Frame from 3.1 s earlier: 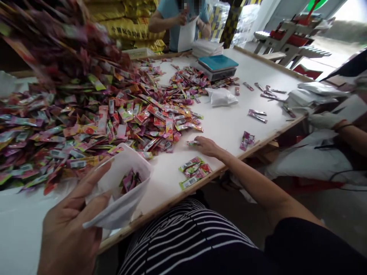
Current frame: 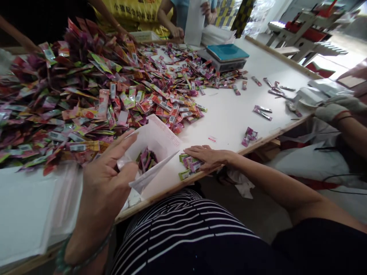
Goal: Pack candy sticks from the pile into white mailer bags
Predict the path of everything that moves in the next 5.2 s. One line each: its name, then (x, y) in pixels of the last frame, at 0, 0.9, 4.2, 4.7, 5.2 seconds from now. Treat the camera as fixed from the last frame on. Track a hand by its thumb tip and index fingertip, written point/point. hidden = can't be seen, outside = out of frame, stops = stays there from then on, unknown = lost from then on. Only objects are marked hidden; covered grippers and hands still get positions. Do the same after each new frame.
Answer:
white padded mailer bag: (151, 157) (189, 146) (185, 140) (181, 152) (193, 151)
bunch of green and pink candy sticks: (191, 163) (248, 105) hidden hidden hidden
left hand: (137, 159)/(137, 135) (184, 157)/(185, 129) (177, 179)/(174, 156) (186, 174)/(179, 148) (190, 177)/(185, 144)
right hand: (200, 169)/(182, 153) (227, 120)/(234, 106) (185, 162)/(174, 142) (185, 138)/(189, 139) (191, 151)/(192, 157)

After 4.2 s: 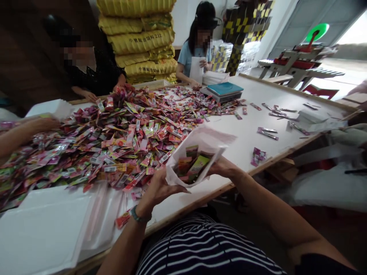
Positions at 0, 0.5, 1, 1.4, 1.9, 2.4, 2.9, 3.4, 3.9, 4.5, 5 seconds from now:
white padded mailer bag: (196, 159) (194, 169) (203, 168) (200, 165) (191, 173) (186, 190) (192, 193) (190, 190) (193, 194) (196, 195) (189, 192)
left hand: (191, 190)/(188, 172) (199, 189)/(192, 166) (203, 191)/(197, 162) (197, 165)/(194, 169) (176, 153)/(170, 153) (172, 158)/(170, 156) (179, 154)/(179, 156) (175, 157)/(174, 156) (177, 174)/(175, 172) (171, 190)/(180, 182) unknown
right hand: (198, 177)/(187, 161) (196, 156)/(200, 158) (202, 168)/(204, 174) (215, 162)/(227, 137) (213, 147)/(207, 152) (196, 156)/(197, 165) (174, 154)/(171, 157) (232, 180)/(235, 182) (191, 170)/(192, 169) (207, 185)/(201, 182) (192, 175)/(193, 161)

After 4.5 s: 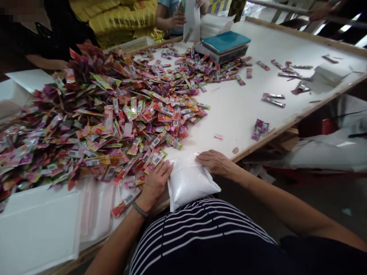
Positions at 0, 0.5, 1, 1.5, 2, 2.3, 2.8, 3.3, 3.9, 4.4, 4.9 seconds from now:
white padded mailer bag: (190, 180) (183, 178) (220, 126) (267, 61) hidden hidden hidden hidden hidden hidden hidden
bunch of red and pink candy sticks: hidden hidden hidden hidden (172, 181) (177, 187) (171, 187) (177, 186) stops
right hand: (202, 167)/(195, 164) (185, 160)/(185, 143) unknown

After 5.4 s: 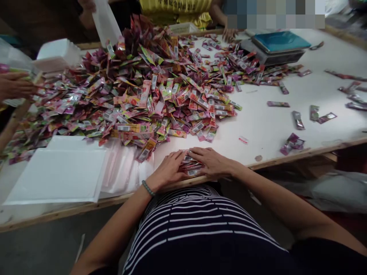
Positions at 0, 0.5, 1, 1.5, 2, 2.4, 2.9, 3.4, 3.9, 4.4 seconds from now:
white padded mailer bag: (60, 173) (60, 173) (60, 173) (47, 185) (115, 165) (159, 145) (154, 145) (153, 130) (151, 137) (149, 142)
bunch of red and pink candy sticks: (191, 164) (191, 164) (183, 165) (182, 166) (190, 157) (197, 148) (189, 153) (192, 144) (191, 145) (193, 141)
left hand: (187, 176)/(187, 151) (185, 166)/(188, 151) (124, 166)/(126, 166) (88, 186)/(91, 177) (139, 173)/(145, 159) (180, 151)/(183, 144) (178, 157)/(183, 145) (178, 149)/(183, 135) (183, 154)/(189, 135) (196, 152)/(192, 125)
right hand: (195, 173)/(185, 154) (196, 173)/(185, 148) (192, 166)/(182, 155) (194, 165)/(179, 157) unknown

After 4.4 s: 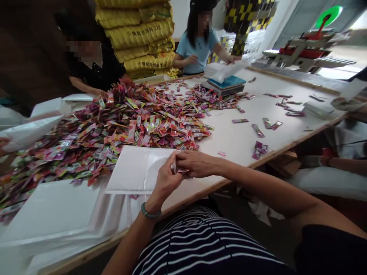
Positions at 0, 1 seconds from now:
white padded mailer bag: (140, 171) (165, 158)
bunch of red and pink candy sticks: (177, 164) (179, 144)
right hand: (183, 175)/(178, 170) (189, 161)/(181, 131)

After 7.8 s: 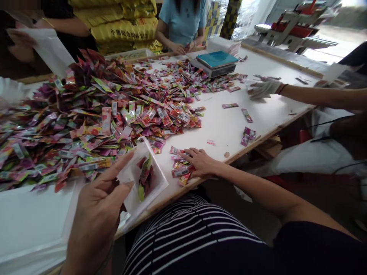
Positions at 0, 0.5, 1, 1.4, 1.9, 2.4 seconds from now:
white padded mailer bag: (143, 182) (145, 165) (168, 157) (162, 152) (151, 163) (167, 149)
bunch of pink and orange candy sticks: (181, 166) (180, 162) (186, 150) (192, 136) (183, 142) (169, 132)
left hand: (138, 179)/(131, 154) (141, 169)/(131, 144) (190, 153)/(192, 134) (192, 149)/(190, 129) (179, 146)/(180, 125) (151, 140)/(152, 132)
right hand: (189, 178)/(179, 154) (191, 166)/(180, 159) unknown

